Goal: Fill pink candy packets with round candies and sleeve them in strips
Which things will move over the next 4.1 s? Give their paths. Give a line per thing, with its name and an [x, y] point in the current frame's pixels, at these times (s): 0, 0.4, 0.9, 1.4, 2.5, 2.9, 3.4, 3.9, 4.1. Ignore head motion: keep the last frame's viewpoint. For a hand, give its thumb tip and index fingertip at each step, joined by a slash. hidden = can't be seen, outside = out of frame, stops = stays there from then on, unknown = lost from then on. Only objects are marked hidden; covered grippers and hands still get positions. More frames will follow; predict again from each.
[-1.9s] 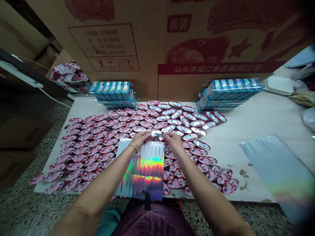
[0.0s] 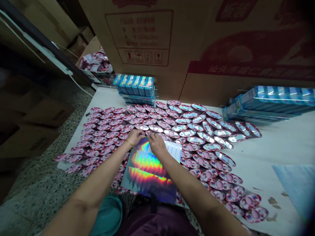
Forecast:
holographic sticker strip: hidden [149, 142] [181, 144] [188, 145] [191, 146] [191, 146] [191, 146] hidden hidden
holographic sticker strip: hidden hidden hidden hidden hidden [152, 142] [171, 133] [175, 134] [173, 133]
left hand: [145, 136]/[145, 137] [146, 137]/[146, 138] [181, 147]/[180, 143] [187, 145]/[185, 140] [142, 135]/[143, 136] [147, 135]/[148, 133] [165, 132]/[164, 129] [172, 132]/[170, 133] [169, 131]/[168, 133]
right hand: [150, 140]/[146, 135] [153, 144]/[150, 144] [194, 149]/[191, 149] [200, 146]/[198, 147] [147, 141]/[144, 136] [159, 140]/[157, 141] [179, 137]/[177, 137] [182, 136]/[180, 136] [181, 135]/[180, 135]

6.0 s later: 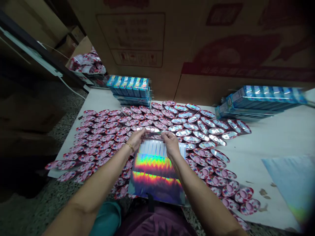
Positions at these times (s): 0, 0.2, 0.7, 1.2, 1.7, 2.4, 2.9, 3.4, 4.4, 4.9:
holographic sticker sheet: [158, 169] [158, 169] [158, 169] [158, 169] [159, 168] [162, 167] [167, 164] [165, 159] stops
holographic sticker strip: [154, 134] [157, 130] [165, 120] [165, 120] [164, 120] [164, 120] [164, 120] hidden hidden hidden
holographic sticker strip: hidden hidden hidden hidden hidden hidden [146, 136] [160, 121] [168, 113] [169, 112]
left hand: [147, 129]/[150, 132] [153, 129]/[153, 128] [159, 119]/[160, 114] [157, 118]/[159, 112] [140, 141]/[141, 137] [146, 134]/[143, 136] [147, 132]/[145, 134] [155, 117]/[156, 119] [160, 109]/[161, 104] [150, 130]/[150, 125]
right hand: [163, 133]/[161, 134] [166, 131]/[164, 132] [172, 123]/[170, 125] [173, 123]/[172, 122] [166, 130]/[161, 126] [150, 137]/[148, 137] [151, 138]/[148, 138] [168, 121]/[167, 122] [175, 115]/[175, 116] [180, 119]/[176, 115]

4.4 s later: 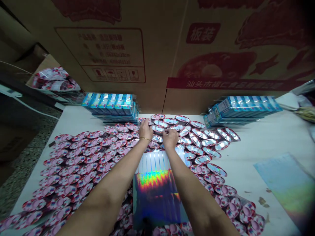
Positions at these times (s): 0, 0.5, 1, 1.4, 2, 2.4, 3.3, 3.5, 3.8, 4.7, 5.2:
holographic sticker sheet: [161, 186] [163, 188] [166, 188] [188, 207] outside outside outside outside outside [167, 235] [166, 230]
holographic sticker strip: hidden hidden hidden hidden hidden hidden hidden hidden hidden [186, 202] [207, 193]
left hand: [148, 126]/[149, 120] [139, 155]/[139, 148] [138, 175]/[131, 160] [160, 209]/[142, 179] outside/[183, 233] unknown
right hand: [166, 131]/[166, 132] [172, 135]/[166, 130] [190, 171]/[190, 160] [226, 189]/[221, 175] outside/[301, 220] outside outside outside outside/[202, 227] [195, 207]/[187, 199] [220, 200]/[215, 198]

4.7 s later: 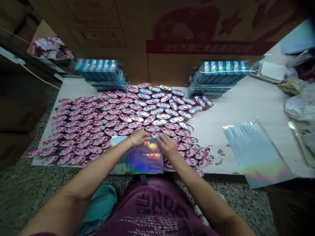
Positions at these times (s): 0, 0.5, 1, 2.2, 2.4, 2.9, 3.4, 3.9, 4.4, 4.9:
holographic sticker sheet: [137, 155] [135, 150] [136, 150] [135, 151] [134, 152] [131, 147] [130, 146] [130, 146] [128, 149] [127, 151]
holographic sticker strip: [154, 140] [168, 133] [176, 131] hidden hidden hidden hidden hidden hidden hidden
holographic sticker strip: hidden hidden hidden hidden hidden [161, 138] [169, 132] stops
left hand: [152, 139]/[148, 142] [156, 130]/[158, 129] [174, 128]/[172, 129] [150, 132]/[148, 126] [147, 135]/[146, 136] [149, 132]/[149, 132] [165, 130]/[165, 126] [163, 125]/[164, 120] [145, 135]/[142, 137] [144, 143]/[141, 140]
right hand: [159, 143]/[155, 139] [175, 136]/[173, 136] [185, 133]/[184, 134] [166, 132]/[163, 128] [155, 137]/[153, 133] [164, 138]/[163, 140] [178, 134]/[177, 134] [178, 134]/[177, 133] [148, 141]/[146, 137] [146, 147]/[147, 142]

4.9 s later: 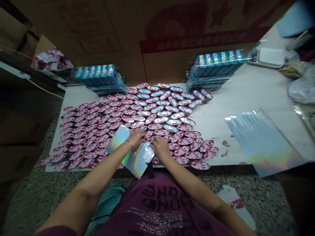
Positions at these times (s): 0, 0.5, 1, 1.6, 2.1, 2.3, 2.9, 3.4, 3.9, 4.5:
holographic sticker sheet: [131, 151] [133, 149] [130, 146] [134, 146] [134, 146] [134, 146] [130, 150] [133, 153] [140, 155] [130, 148]
holographic sticker strip: hidden hidden [164, 160] [212, 144] [217, 136] [216, 137] [191, 140] stops
left hand: [146, 141]/[144, 139] [147, 134]/[144, 135] [152, 132]/[154, 132] [186, 137]/[183, 133] [188, 132]/[188, 127] [185, 132]/[185, 126] [136, 138]/[136, 134] [138, 137]/[137, 137] [145, 138]/[143, 139] [159, 137]/[160, 133]
right hand: [149, 145]/[149, 140] [151, 143]/[147, 137] [170, 148]/[169, 150] [199, 137]/[199, 139] [201, 132]/[200, 132] [203, 132]/[202, 131] [182, 132]/[181, 131] [146, 140]/[142, 137] [151, 141]/[150, 142] [174, 138]/[173, 140]

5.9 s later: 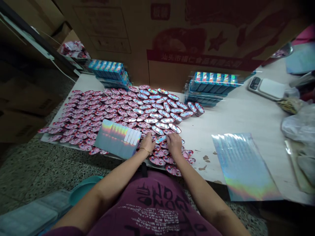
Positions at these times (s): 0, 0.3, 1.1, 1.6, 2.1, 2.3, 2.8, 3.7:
holographic sticker sheet: [118, 139] [120, 141] [108, 142] [104, 138] stops
holographic sticker strip: hidden hidden [111, 131] [138, 122] [141, 117] stops
left hand: [154, 140]/[152, 135] [123, 132]/[126, 125] [116, 127]/[116, 127] [134, 122]/[134, 119] [137, 118]/[135, 114] [135, 119]/[134, 114] [137, 120]/[139, 116] [138, 119]/[137, 117]
right hand: [166, 138]/[165, 136] [159, 144]/[155, 139] [117, 133]/[116, 134] [142, 120]/[143, 121] [146, 113]/[146, 115] [147, 113]/[146, 115] [143, 112]/[143, 114] [146, 113]/[146, 115]

